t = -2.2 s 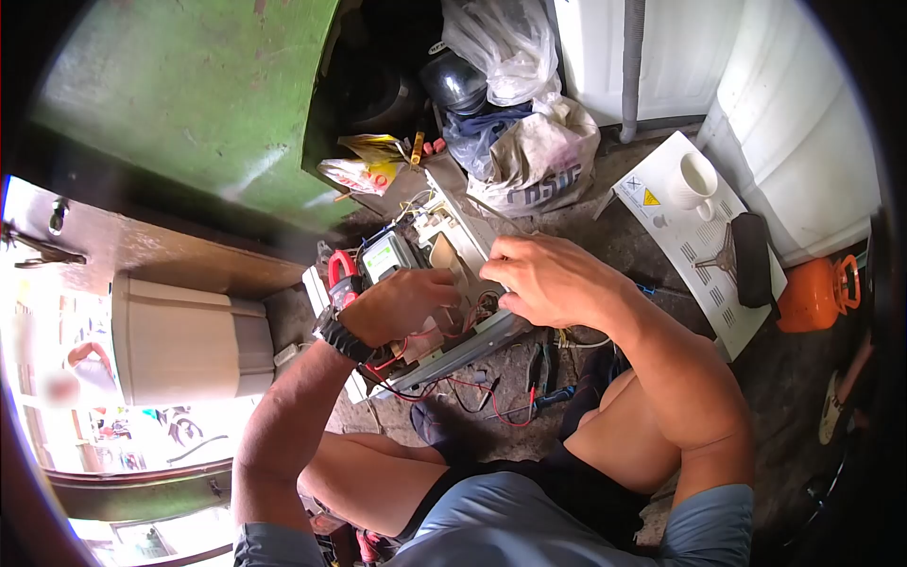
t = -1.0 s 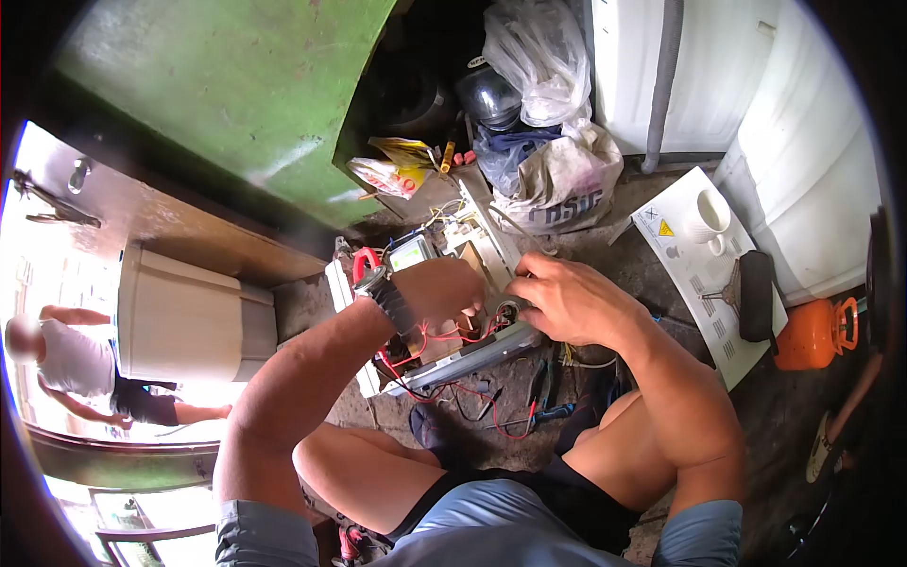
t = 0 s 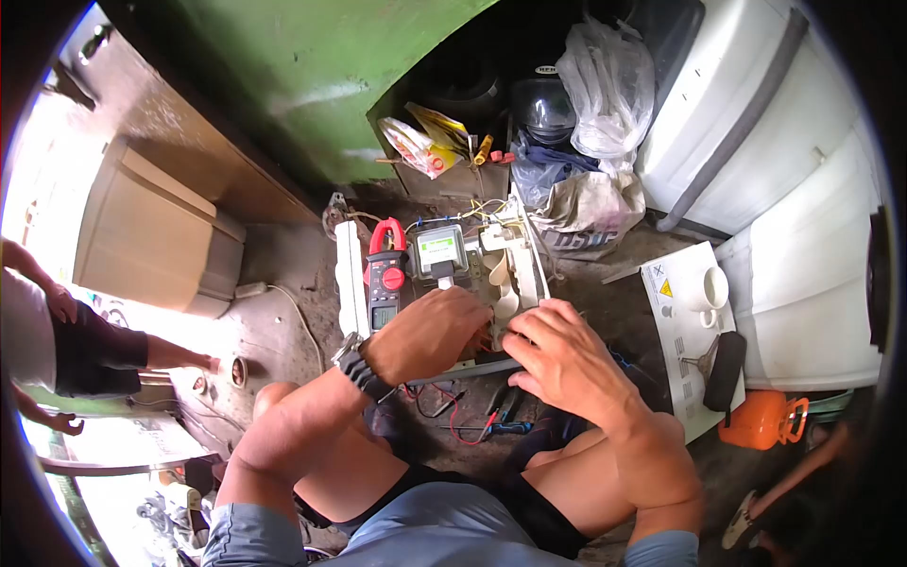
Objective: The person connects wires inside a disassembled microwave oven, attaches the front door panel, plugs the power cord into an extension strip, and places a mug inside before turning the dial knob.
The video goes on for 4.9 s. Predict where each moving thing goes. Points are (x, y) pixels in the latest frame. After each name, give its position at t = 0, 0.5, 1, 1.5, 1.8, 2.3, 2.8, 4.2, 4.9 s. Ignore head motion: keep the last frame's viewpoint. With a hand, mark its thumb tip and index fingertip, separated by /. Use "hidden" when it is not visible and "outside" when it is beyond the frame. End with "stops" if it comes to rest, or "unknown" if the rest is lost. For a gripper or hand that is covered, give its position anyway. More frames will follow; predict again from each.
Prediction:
red wires with white connector: (485, 344) (491, 339) (498, 334) (504, 329) (511, 330) (506, 336) (507, 333) (497, 334) (516, 328)
left hand: (464, 340)/(486, 315) (464, 327)/(474, 305) (470, 345)/(484, 320) (479, 338)/(483, 335) (483, 343)/(486, 342) (475, 352)/(480, 344) (475, 353)/(480, 345) (475, 349)/(483, 325) (494, 340)/(495, 331)
right hand: (519, 379)/(514, 348) (504, 367)/(491, 336) (518, 362)/(512, 342) (526, 350)/(517, 315) (526, 354)/(518, 317) (512, 367)/(511, 325) (507, 365)/(509, 322) (508, 335)/(507, 321) (528, 316)/(533, 306)

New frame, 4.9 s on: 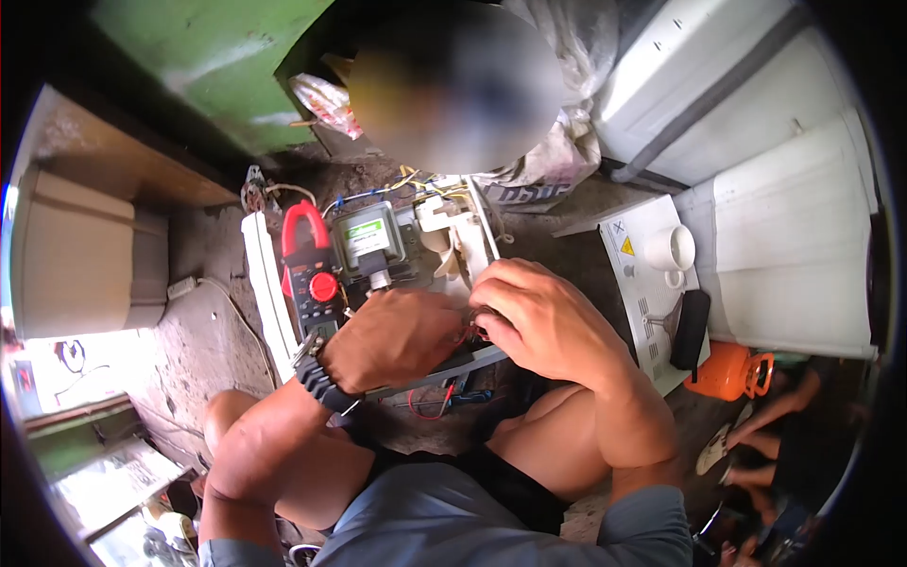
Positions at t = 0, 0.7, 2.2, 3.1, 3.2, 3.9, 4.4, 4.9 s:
right hand: (487, 321)/(491, 308) (488, 317)/(493, 310) (487, 322)/(488, 306) (484, 322)/(483, 309) (484, 322)/(482, 309) (479, 323)/(473, 307) (481, 321)/(472, 303) (468, 299)/(465, 292)

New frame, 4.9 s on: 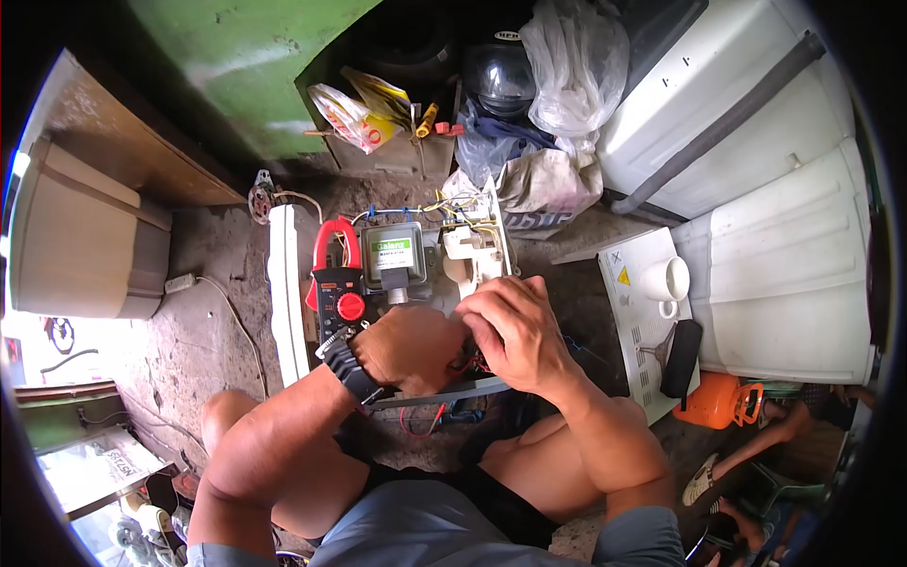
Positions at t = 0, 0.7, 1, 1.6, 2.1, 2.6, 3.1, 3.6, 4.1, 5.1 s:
red wires with white connector: (472, 360) (471, 357) (475, 358) (478, 360) (476, 369) (476, 365) (475, 363) (472, 363) (473, 365) (456, 382)
left hand: (449, 372)/(440, 352) (454, 371)/(448, 359) (451, 370)/(440, 361) (458, 367)/(440, 352) (462, 368)/(441, 355) (459, 369)/(444, 358) (454, 370)/(432, 363) (443, 375)/(446, 360) (450, 377)/(455, 364) (434, 388)/(460, 350)
right hand: (474, 318)/(471, 311) (478, 314)/(472, 307) (476, 314)/(470, 307) (474, 316)/(469, 309) (474, 317)/(468, 311) (474, 317)/(468, 311) (470, 318)/(464, 313) (465, 320)/(460, 315) (485, 328)/(488, 316) (488, 384)/(486, 372)

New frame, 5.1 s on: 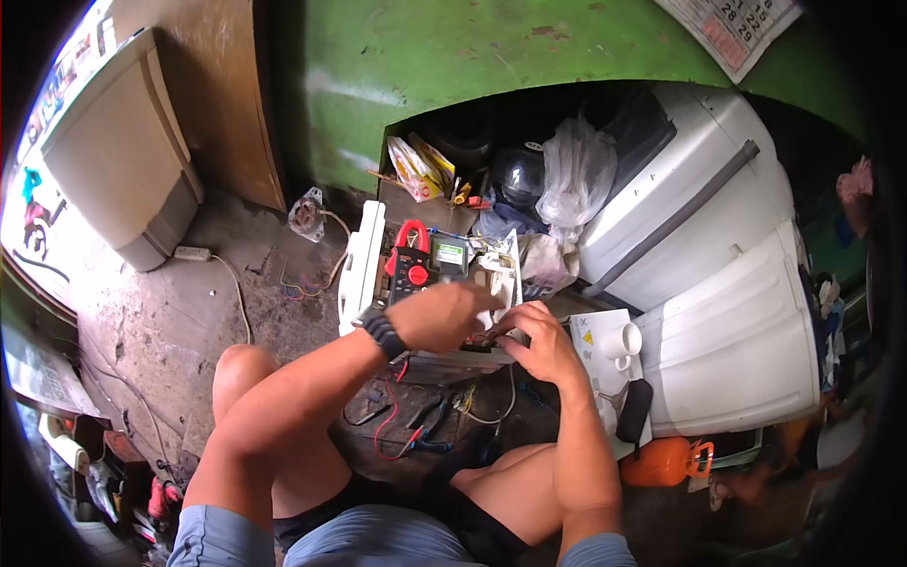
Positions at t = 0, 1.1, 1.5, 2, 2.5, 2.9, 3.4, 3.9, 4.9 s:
red and black clamp meter: (410, 268) (406, 264) (401, 271) (402, 251) (257, 291) (356, 415) (361, 421) stops
red wires with white connector: (485, 337) hidden hidden hidden (396, 323) (424, 314) (433, 311) (442, 313) (446, 314)
left hand: (477, 327)/(498, 304) (373, 319)/(371, 314) (368, 327)/(369, 321) (378, 289)/(380, 270) (261, 302)/(270, 294) (364, 411)/(357, 411) (371, 428)/(347, 427) (401, 447)/(407, 439) (437, 301)/(443, 281)
right hand: (506, 341)/(507, 330) (395, 326)/(407, 283) (397, 315)/(412, 267) (408, 296)/(434, 255) (413, 321)/(415, 306) (445, 314)/(438, 299) (454, 303)/(449, 291) (457, 297)/(440, 293) (460, 307)/(461, 288)

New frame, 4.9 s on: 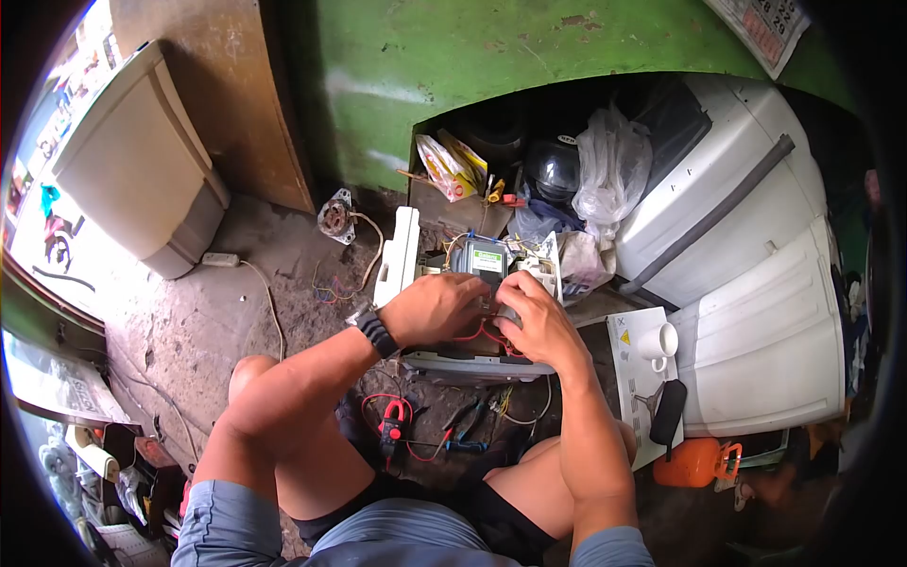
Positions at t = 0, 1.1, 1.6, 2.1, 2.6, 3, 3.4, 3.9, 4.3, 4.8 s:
left hand: (478, 314)/(483, 293) (478, 314)/(469, 303) (479, 315)/(470, 303) (475, 315)/(467, 298) (474, 312)/(467, 297) (480, 314)/(469, 296) (483, 312)/(474, 299) (486, 309)/(480, 297) (495, 309)/(481, 300) (482, 309)/(479, 284)
right hand: (501, 320)/(502, 301) (501, 309)/(496, 301) (502, 308)/(495, 301) (500, 312)/(492, 302) (498, 313)/(492, 302) (501, 309)/(500, 294) (502, 314)/(502, 298) (507, 308)/(515, 291) stops

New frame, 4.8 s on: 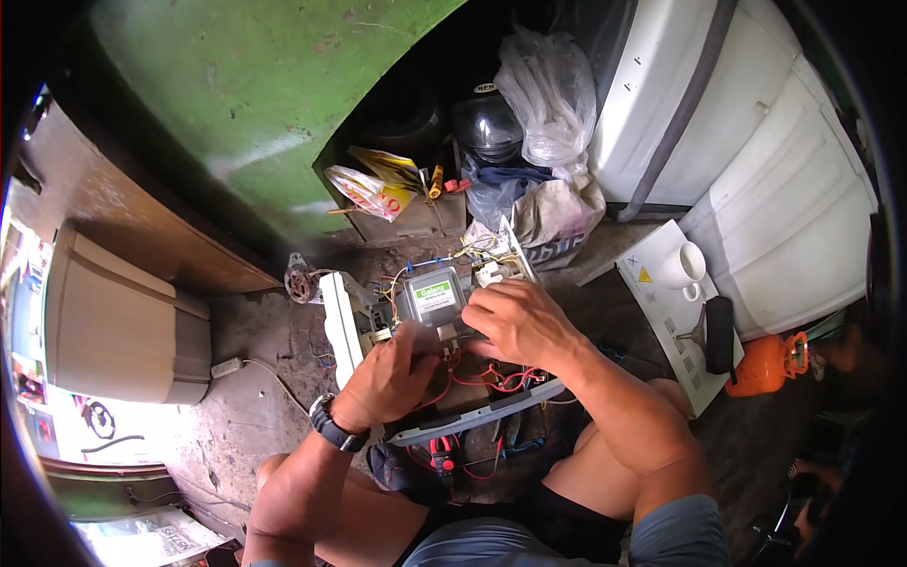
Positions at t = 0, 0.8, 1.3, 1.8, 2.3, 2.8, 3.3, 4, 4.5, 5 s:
left hand: (443, 364)/(428, 337) (447, 365)/(448, 353) (446, 359)/(432, 342) (452, 359)/(438, 323) (449, 359)/(433, 331) (442, 357)/(432, 332) (447, 357)/(435, 329) (450, 357)/(433, 330) (452, 358)/(433, 339) (436, 351)/(398, 269)
right hand: (477, 345)/(479, 322) (479, 345)/(485, 323) (478, 346)/(482, 325) (477, 344)/(482, 324) (476, 346)/(482, 325) (478, 345)/(483, 321) (476, 346)/(483, 318) (476, 350)/(483, 321) (471, 349)/(474, 306) (469, 345)/(435, 267)

